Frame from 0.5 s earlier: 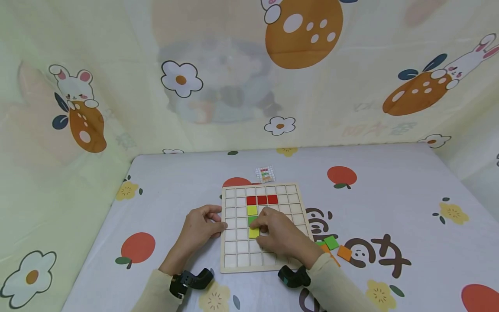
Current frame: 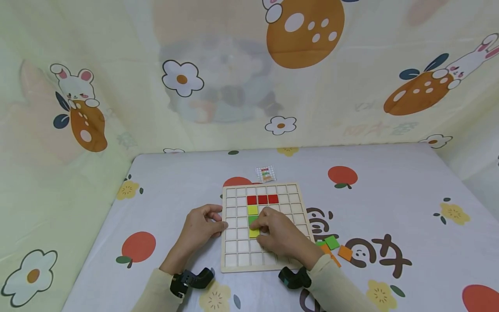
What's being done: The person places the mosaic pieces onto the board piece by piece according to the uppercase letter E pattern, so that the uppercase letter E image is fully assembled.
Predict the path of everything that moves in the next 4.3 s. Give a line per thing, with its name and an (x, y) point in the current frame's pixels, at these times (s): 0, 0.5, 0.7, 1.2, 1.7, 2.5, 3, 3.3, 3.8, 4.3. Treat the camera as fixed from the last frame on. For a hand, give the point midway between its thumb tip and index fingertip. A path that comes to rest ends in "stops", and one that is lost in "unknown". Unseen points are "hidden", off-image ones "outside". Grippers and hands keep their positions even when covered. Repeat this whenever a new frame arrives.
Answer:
orange square tile: (326, 249) (326, 249) (326, 249) (326, 249) (326, 249) (323, 249) (322, 246) (320, 243) (291, 243) (268, 243)
right hand: (262, 230) (261, 230) (264, 230) (301, 222) (326, 244) (327, 248) (326, 243) (324, 241) (299, 241) (275, 241)

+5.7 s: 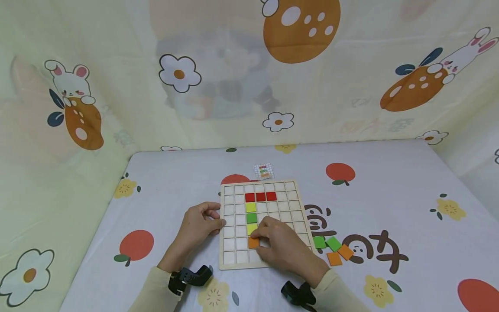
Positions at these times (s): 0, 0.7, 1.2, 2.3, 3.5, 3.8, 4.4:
green square tile: (319, 242) (319, 242) (319, 242) (320, 238) (311, 226) (305, 222) (273, 219)
right hand: (262, 240) (263, 240) (299, 229) (322, 239) (317, 226) (310, 224) (282, 220)

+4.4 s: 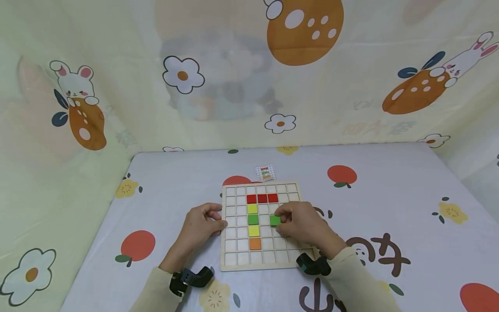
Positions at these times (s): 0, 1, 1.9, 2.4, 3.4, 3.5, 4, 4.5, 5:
green square tile: (275, 220) (264, 220) stops
green square tile: (333, 247) (333, 247) (333, 247) (333, 247) (332, 247) (332, 248) (333, 254) (320, 234) (318, 234)
right hand: (284, 221) (273, 220) (280, 214) (322, 227) (332, 240) (332, 239) (330, 237) (323, 229) (324, 232)

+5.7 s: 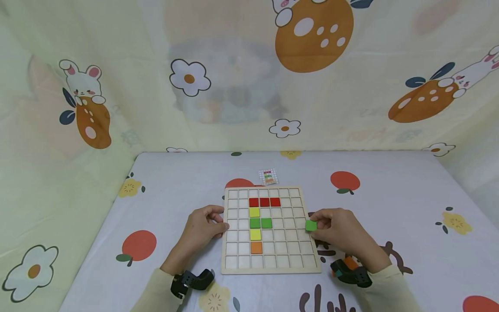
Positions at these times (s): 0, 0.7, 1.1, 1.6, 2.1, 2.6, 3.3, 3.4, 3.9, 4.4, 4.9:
green square tile: (310, 225) (282, 223) (279, 223) stops
orange square tile: (334, 272) (334, 272) (334, 272) (334, 272) (334, 272) (334, 272) (334, 272) (334, 272) (335, 266) (330, 258) (329, 257)
right hand: (317, 227) (290, 223) (287, 224) (286, 224) (284, 224) (288, 219) (330, 253) (333, 258) (333, 260) (330, 252) (328, 248)

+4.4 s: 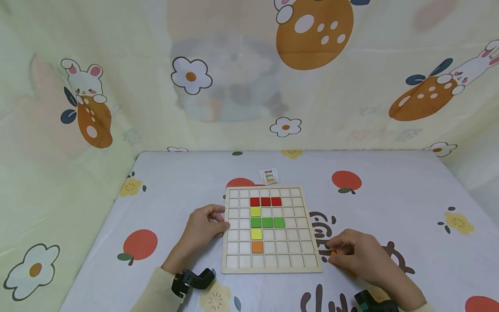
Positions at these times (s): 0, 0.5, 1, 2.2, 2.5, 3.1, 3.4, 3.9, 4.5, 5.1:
orange square tile: (334, 255) (332, 254) (328, 246) (279, 243) (274, 246) (269, 247) stops
right hand: (333, 250) (331, 246) (332, 245) (286, 243) (281, 246) (277, 246) (277, 245) (278, 245) (277, 247) (307, 240)

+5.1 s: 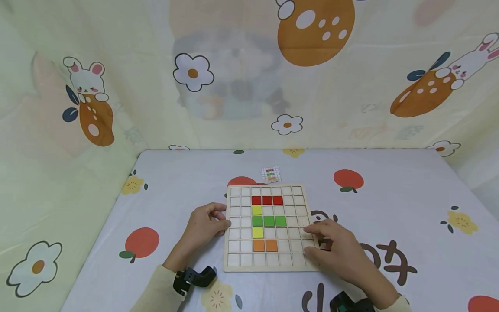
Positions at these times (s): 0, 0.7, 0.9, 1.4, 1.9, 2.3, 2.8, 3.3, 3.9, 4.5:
orange square tile: (354, 267) (354, 267) (354, 266) (342, 262) (335, 260) (331, 253) (313, 247) (293, 245) (286, 245) (284, 246)
right hand: (310, 237) (357, 264) (354, 265) (343, 257) (338, 259) (334, 253) (318, 248) (301, 245) (294, 245) (292, 245)

